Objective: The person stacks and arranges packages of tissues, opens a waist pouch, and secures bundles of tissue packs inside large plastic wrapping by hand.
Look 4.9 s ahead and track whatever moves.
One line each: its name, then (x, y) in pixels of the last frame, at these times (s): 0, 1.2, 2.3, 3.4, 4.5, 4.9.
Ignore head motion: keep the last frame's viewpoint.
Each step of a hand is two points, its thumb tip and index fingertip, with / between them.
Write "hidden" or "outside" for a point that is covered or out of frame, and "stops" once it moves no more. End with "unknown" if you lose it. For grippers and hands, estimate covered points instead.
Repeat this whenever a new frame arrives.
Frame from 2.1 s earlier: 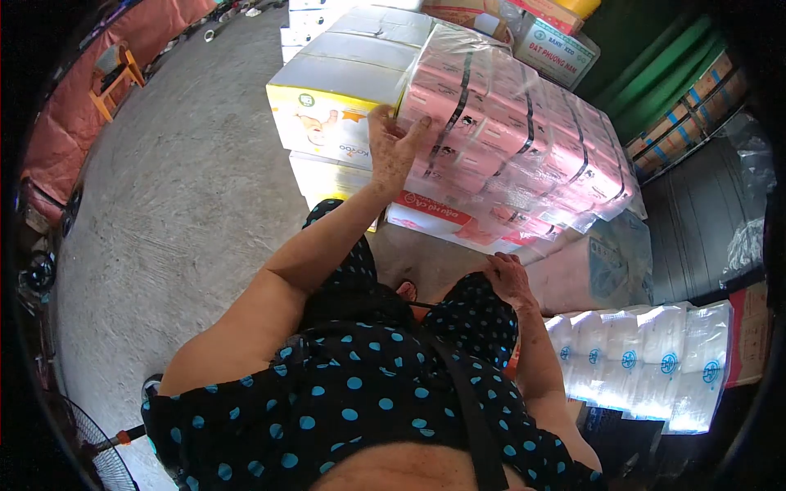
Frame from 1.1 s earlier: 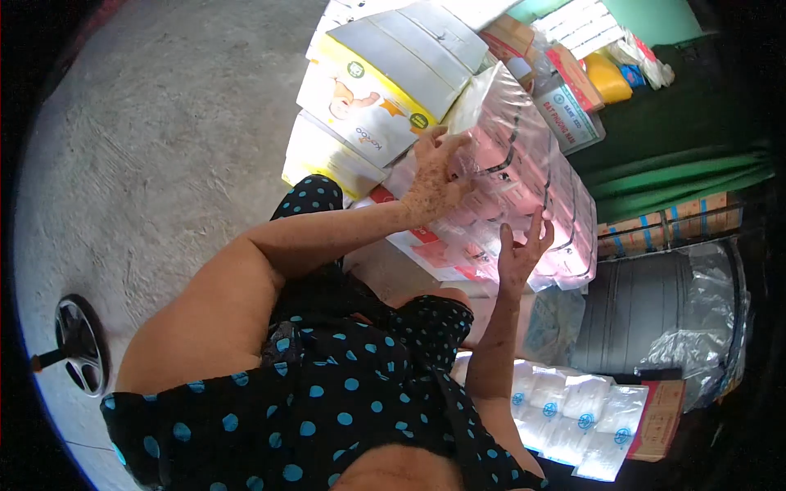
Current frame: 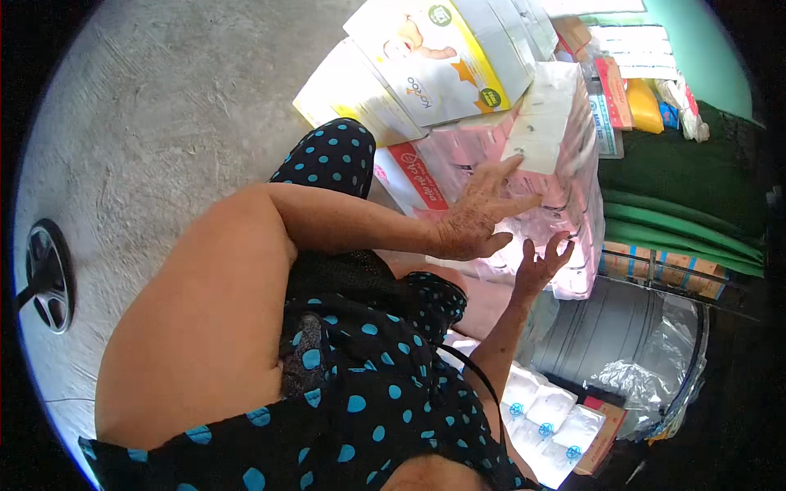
plastic-wrapped bundle of pink tissue packs: (555, 145) (551, 141) (576, 147) (586, 181) (591, 196) (587, 196)
left hand: (507, 235)/(539, 197) (501, 226)/(533, 200) (526, 172)/(545, 165) (528, 125)/(531, 125) stops
right hand: (527, 241)/(563, 228) (524, 242)/(563, 231) (532, 240)/(569, 228) (537, 254)/(571, 254) (572, 292)/(582, 290) (574, 303)/(584, 301)

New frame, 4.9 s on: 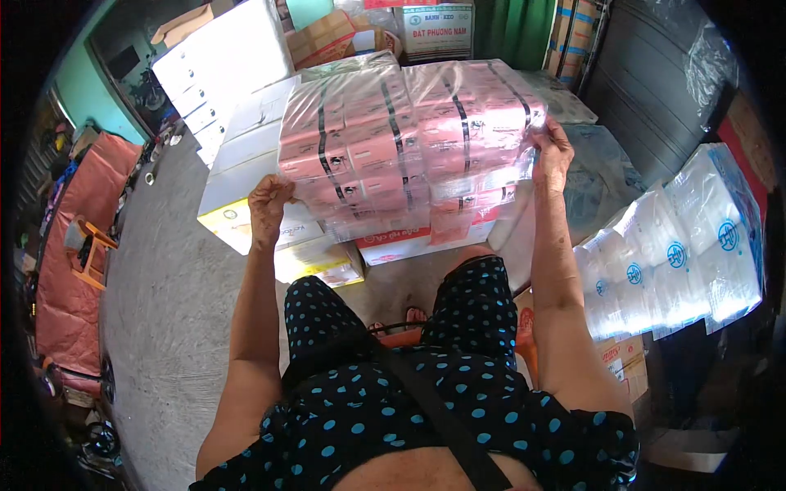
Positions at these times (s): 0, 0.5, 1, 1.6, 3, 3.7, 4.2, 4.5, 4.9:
plastic-wrapped bundle of pink tissue packs: (474, 113) (475, 116) (494, 124) (506, 112) (476, 111) (510, 72) (471, 109) (468, 106) (464, 102)
left hand: (291, 185)/(288, 188) (291, 184)/(288, 187) (302, 182)/(292, 175) (452, 163)/(493, 170) (441, 139)/(467, 134) (458, 100)/(457, 113) (444, 106)/(433, 97) (457, 129)/(452, 100) (454, 124)/(448, 96)
right hand: (537, 133)/(543, 116) (532, 127)/(536, 140) (556, 134)/(564, 141) (534, 202)/(584, 175) (497, 237)/(574, 197) (584, 121)/(601, 104) (527, 110)/(532, 114) (524, 112)/(526, 116) (518, 102)/(525, 101)

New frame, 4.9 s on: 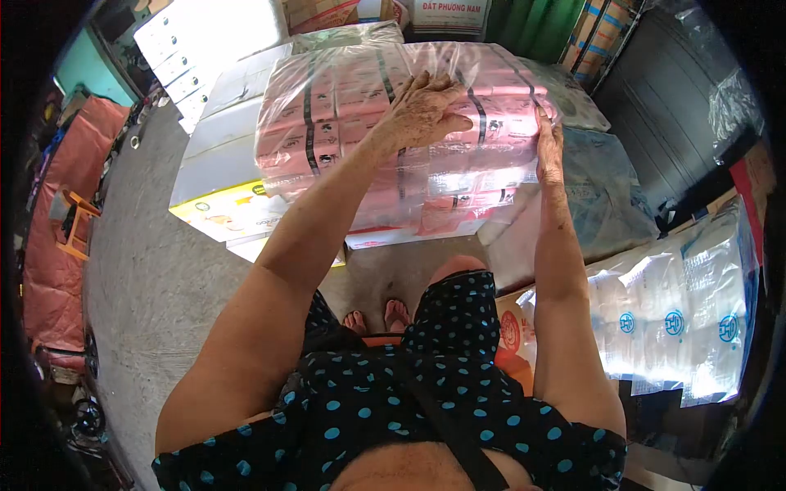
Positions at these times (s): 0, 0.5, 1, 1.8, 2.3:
plastic-wrapped bundle of pink tissue packs: (476, 96) (476, 99) (482, 103) (487, 106) (494, 104)
left hand: (465, 127)/(462, 92) (464, 119)/(464, 89) (461, 118)/(461, 90) (514, 122)/(503, 85) (512, 117)/(503, 84)
right hand: (540, 108)/(546, 106) (538, 105)/(546, 104) (528, 123)/(532, 112) (515, 140)/(540, 121) (516, 132)/(541, 121)

